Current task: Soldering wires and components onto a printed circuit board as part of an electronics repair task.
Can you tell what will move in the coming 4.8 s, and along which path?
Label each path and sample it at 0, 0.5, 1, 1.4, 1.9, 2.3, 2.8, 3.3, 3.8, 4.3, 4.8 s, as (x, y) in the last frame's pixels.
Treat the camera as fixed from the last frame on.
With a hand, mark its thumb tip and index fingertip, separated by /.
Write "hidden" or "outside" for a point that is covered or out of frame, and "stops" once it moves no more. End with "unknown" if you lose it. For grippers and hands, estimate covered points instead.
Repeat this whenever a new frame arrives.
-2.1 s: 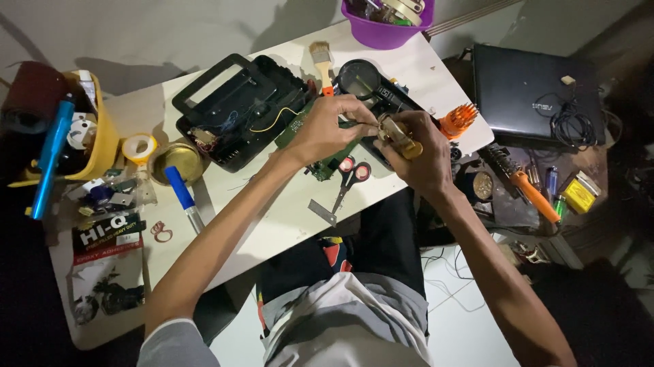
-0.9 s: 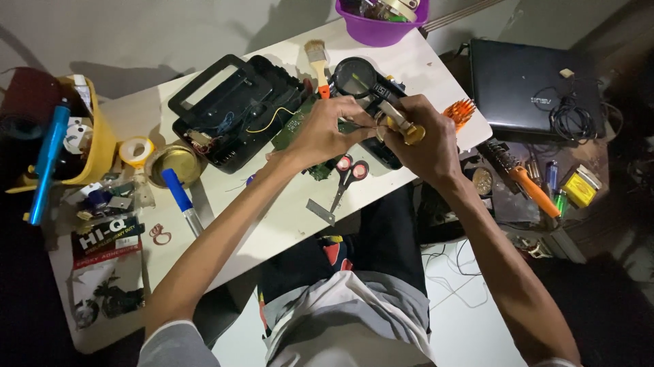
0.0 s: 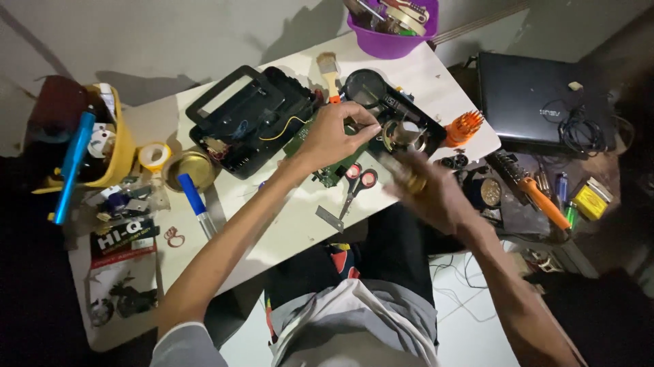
yellow-handled pliers: (407, 177) (307, 225) (289, 218) (300, 217) stops
right hand: (386, 188)/(394, 158) (308, 245)/(303, 212) (285, 230)/(289, 214) (388, 145)/(387, 132) (391, 137)/(387, 129) (394, 134)/(391, 125) (394, 136)/(391, 128) (391, 136)/(395, 133) (391, 136)/(398, 132) (388, 132)/(389, 127) (392, 131)/(396, 124)

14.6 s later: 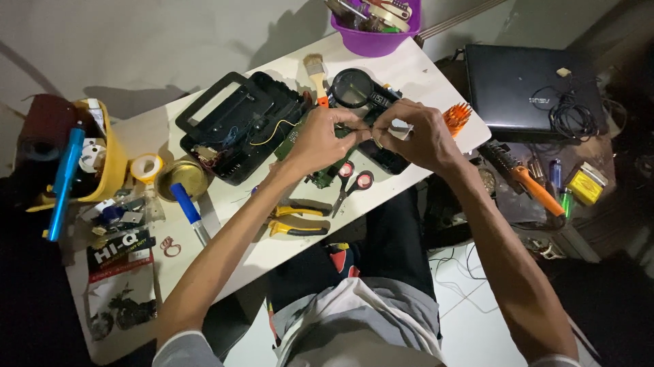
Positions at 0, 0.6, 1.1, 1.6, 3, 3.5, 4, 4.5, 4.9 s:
right hand: (377, 137)/(373, 131) (376, 136)/(374, 130) (374, 141)/(374, 133) (370, 138)/(369, 132) (375, 150)/(382, 149) (378, 254)/(382, 249) (380, 258)/(387, 257) (381, 258)/(390, 257) (390, 257)/(395, 256)

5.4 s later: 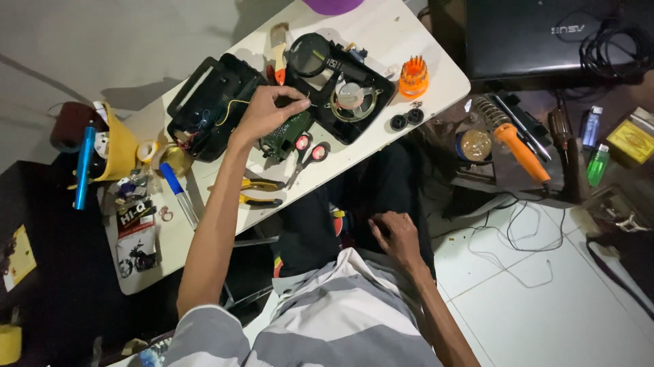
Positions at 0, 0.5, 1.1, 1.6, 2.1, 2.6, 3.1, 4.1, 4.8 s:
right hand: (372, 223)/(373, 221) (364, 227)/(370, 223) (360, 229)/(364, 225) (357, 230)/(364, 228) (371, 164)/(366, 164) (354, 138)/(360, 156) (353, 145)/(361, 160) (362, 142)/(368, 157) (360, 137)/(364, 157)

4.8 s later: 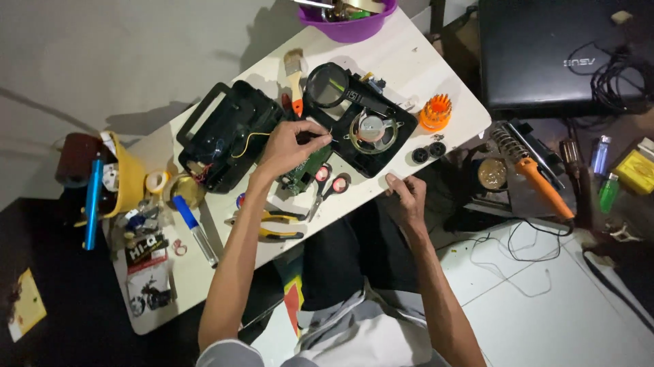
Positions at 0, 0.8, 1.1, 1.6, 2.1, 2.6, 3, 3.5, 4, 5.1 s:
orange soldering iron: (536, 178) (536, 178) (536, 178) (536, 178) (536, 178) (536, 178) (536, 178) (548, 185) (578, 236) (439, 195)
thin wire: (331, 135) (326, 137) (327, 134) (327, 134) (329, 132) (336, 137) (344, 140) (351, 139) (351, 140) (343, 136)
left hand: (331, 139)/(330, 134) (321, 141)/(323, 136) (322, 138)/(323, 136) (322, 136)/(323, 136) (323, 137)/(325, 134) (327, 141)/(331, 137) (337, 143)/(341, 139) (346, 141)/(347, 133) (346, 142)/(344, 134) (336, 135)/(339, 130)
right hand: (385, 172)/(388, 191) (395, 190)/(395, 198) (389, 185)/(393, 197) (389, 182)/(397, 199) (394, 187)/(399, 205) (458, 181)/(452, 182) (505, 163)/(514, 167) (535, 176)/(542, 168) (560, 226)/(561, 210) (425, 171)/(431, 179)

